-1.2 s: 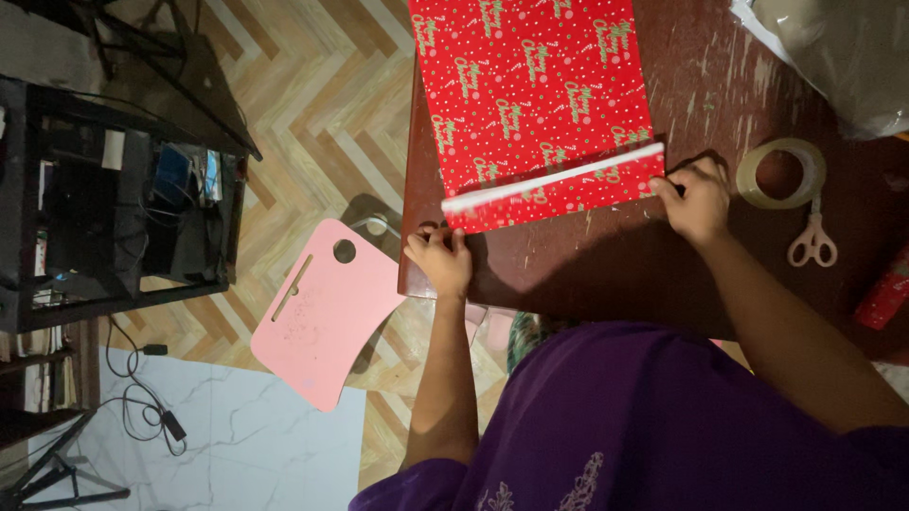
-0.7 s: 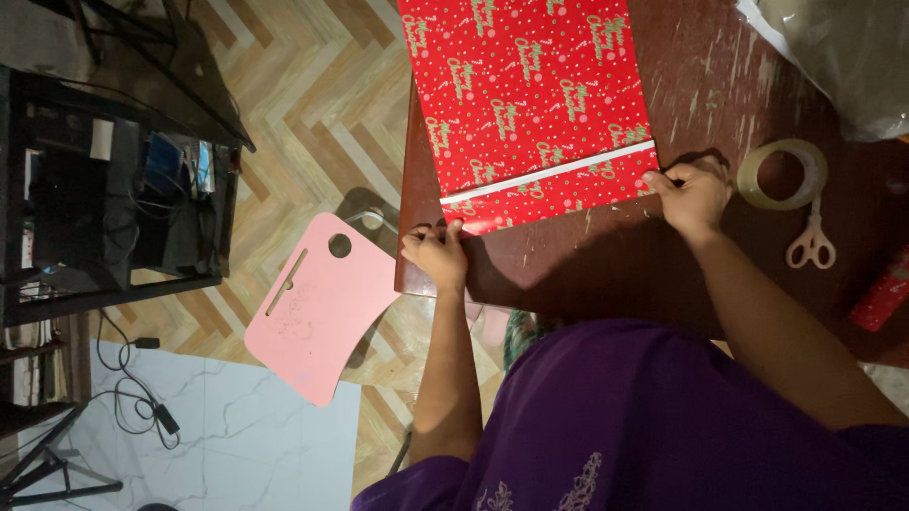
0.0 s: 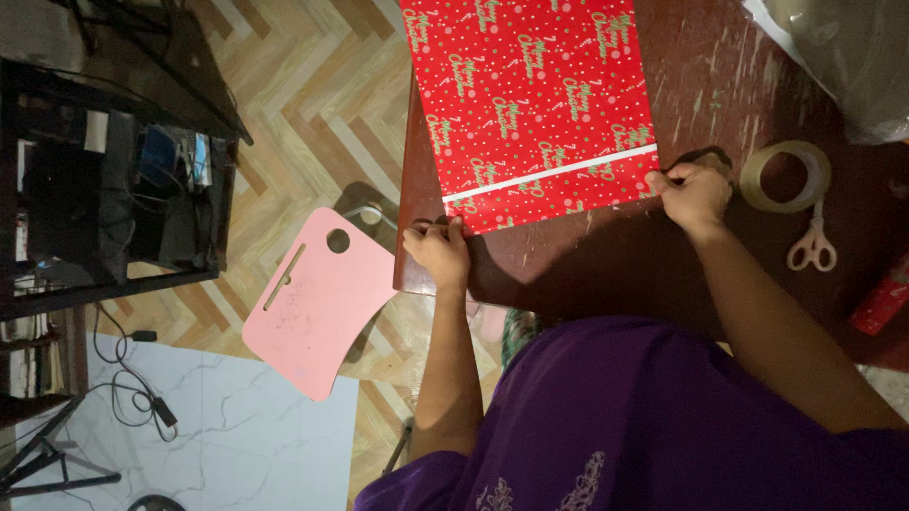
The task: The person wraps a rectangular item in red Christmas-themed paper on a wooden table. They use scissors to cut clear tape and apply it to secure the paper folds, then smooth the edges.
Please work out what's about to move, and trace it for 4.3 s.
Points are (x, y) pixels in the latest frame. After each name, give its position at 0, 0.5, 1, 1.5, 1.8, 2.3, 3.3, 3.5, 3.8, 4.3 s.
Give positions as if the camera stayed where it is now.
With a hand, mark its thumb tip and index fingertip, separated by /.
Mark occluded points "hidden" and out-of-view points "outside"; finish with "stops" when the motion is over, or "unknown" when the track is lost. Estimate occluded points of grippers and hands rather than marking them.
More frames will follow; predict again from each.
left hand: (460, 219)/(450, 233) (462, 220)/(451, 234) (466, 220)/(451, 232) (464, 221)/(452, 234) (463, 220)/(451, 235) (479, 218)/(472, 212) (504, 231)/(462, 204) (565, 234)/(546, 189) (529, 235)/(492, 196) (556, 230)/(545, 188)
right hand: (649, 175)/(663, 183) (652, 178)/(670, 185) (650, 176)/(668, 184) (649, 178)/(664, 182) (647, 176)/(665, 181) (632, 181)/(634, 165) (620, 200)/(640, 164) (564, 235)/(556, 196) (594, 237)/(613, 182) (563, 237)/(560, 194)

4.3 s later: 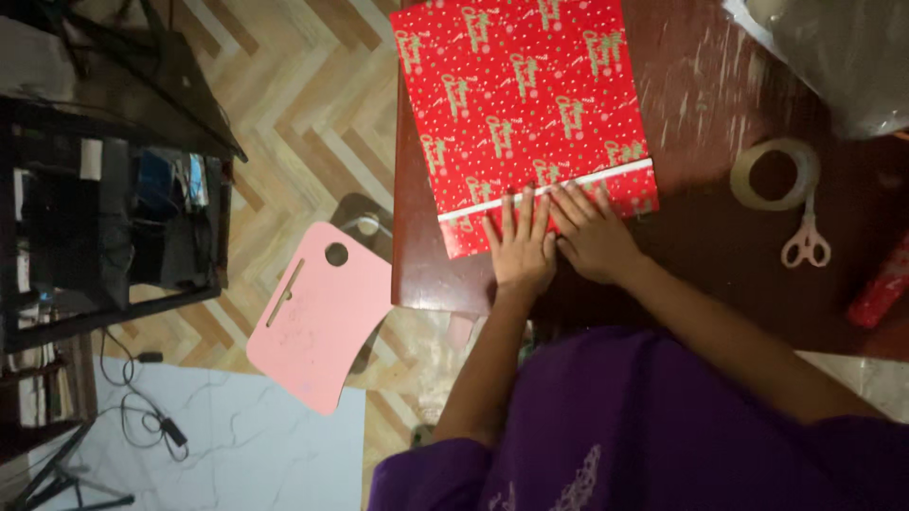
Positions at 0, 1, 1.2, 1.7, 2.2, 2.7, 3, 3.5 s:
red Christmas wrapping paper folded into a flat sleeve: (523, 114) (523, 92) (524, 97) (523, 108) (526, 110) (521, 115) (524, 124) (512, 123)
left hand: (551, 238)/(538, 197) (572, 194)/(577, 154) (574, 193)/(583, 164) (562, 213)/(569, 196) (559, 226)/(558, 212) (562, 215)/(561, 201) (586, 219)/(587, 209) (575, 223)/(590, 215)
right hand: (558, 244)/(553, 203) (642, 207)/(645, 184) (639, 204)/(644, 186) (642, 207)/(649, 193) (614, 215)/(604, 191) (599, 252)/(597, 241) (606, 258)/(598, 235) (652, 248)/(652, 220)

